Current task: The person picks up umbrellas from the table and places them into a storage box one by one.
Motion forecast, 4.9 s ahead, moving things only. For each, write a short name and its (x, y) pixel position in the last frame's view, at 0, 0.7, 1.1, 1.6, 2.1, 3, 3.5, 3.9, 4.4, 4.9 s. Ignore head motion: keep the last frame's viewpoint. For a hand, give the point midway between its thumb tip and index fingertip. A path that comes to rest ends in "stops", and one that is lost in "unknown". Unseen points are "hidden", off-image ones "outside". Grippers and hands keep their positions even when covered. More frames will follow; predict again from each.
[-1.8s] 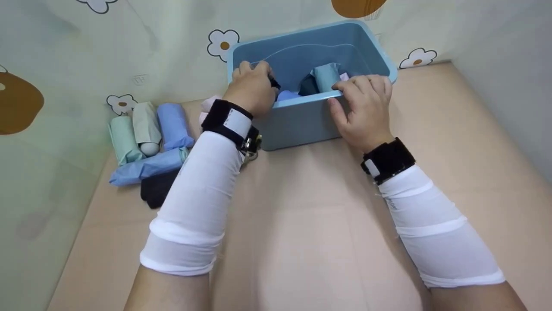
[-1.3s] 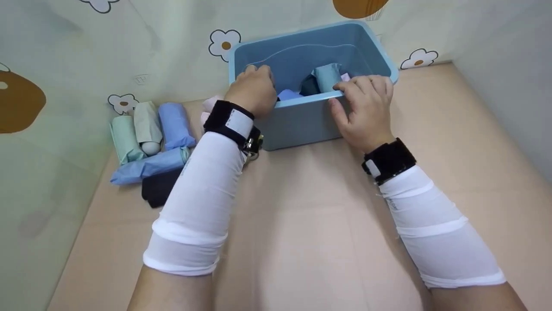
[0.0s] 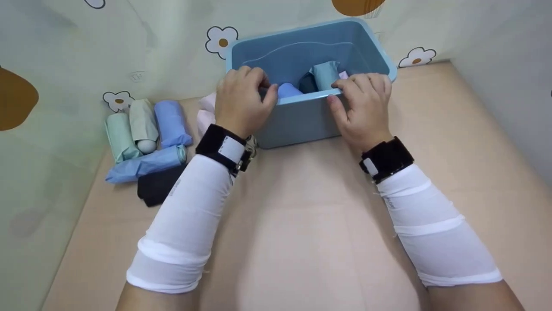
left hand: (268, 90) (233, 94) (242, 130) (248, 143) (247, 150) (246, 150) (245, 154) (240, 154) (239, 158) (246, 161)

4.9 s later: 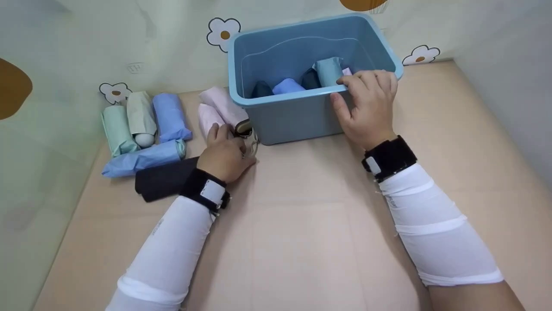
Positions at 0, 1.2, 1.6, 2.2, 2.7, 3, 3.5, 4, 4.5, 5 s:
light pink folded umbrella: (211, 120) (210, 121) (209, 122) (208, 120) (208, 120) (208, 119) (207, 118) (207, 118) (207, 116) (203, 97)
left hand: (246, 157) (237, 156) (239, 154) (235, 144) (235, 146) (233, 143) (235, 142) (230, 143) (227, 141) (218, 126)

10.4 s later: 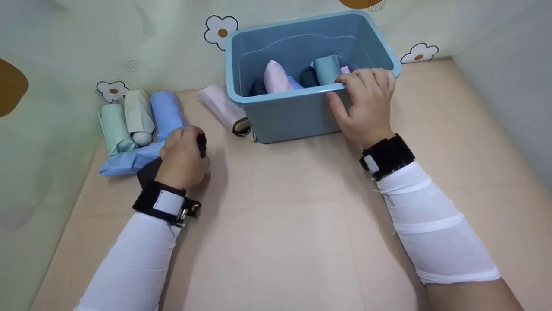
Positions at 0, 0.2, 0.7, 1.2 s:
black folded umbrella: (172, 160) (178, 153) (195, 142) (189, 137)
left hand: (201, 148) (202, 141) (197, 126) (183, 121)

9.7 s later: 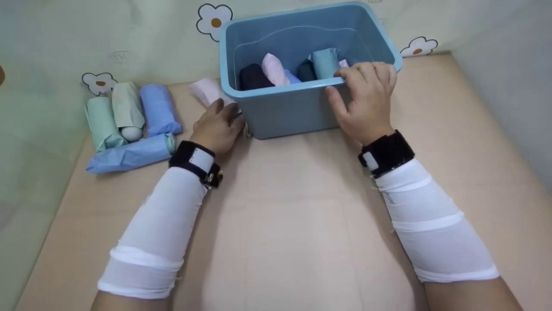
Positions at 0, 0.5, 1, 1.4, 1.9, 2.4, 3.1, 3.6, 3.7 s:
pale pink folded umbrella with gold-rimmed handle: (211, 95) (211, 95) (211, 95) (219, 95) (216, 92) (219, 88) (217, 90) (208, 66) (206, 59)
left hand: (237, 112) (237, 114) (237, 116) (238, 114) (236, 112) (223, 114) (209, 105) (198, 81) (196, 77)

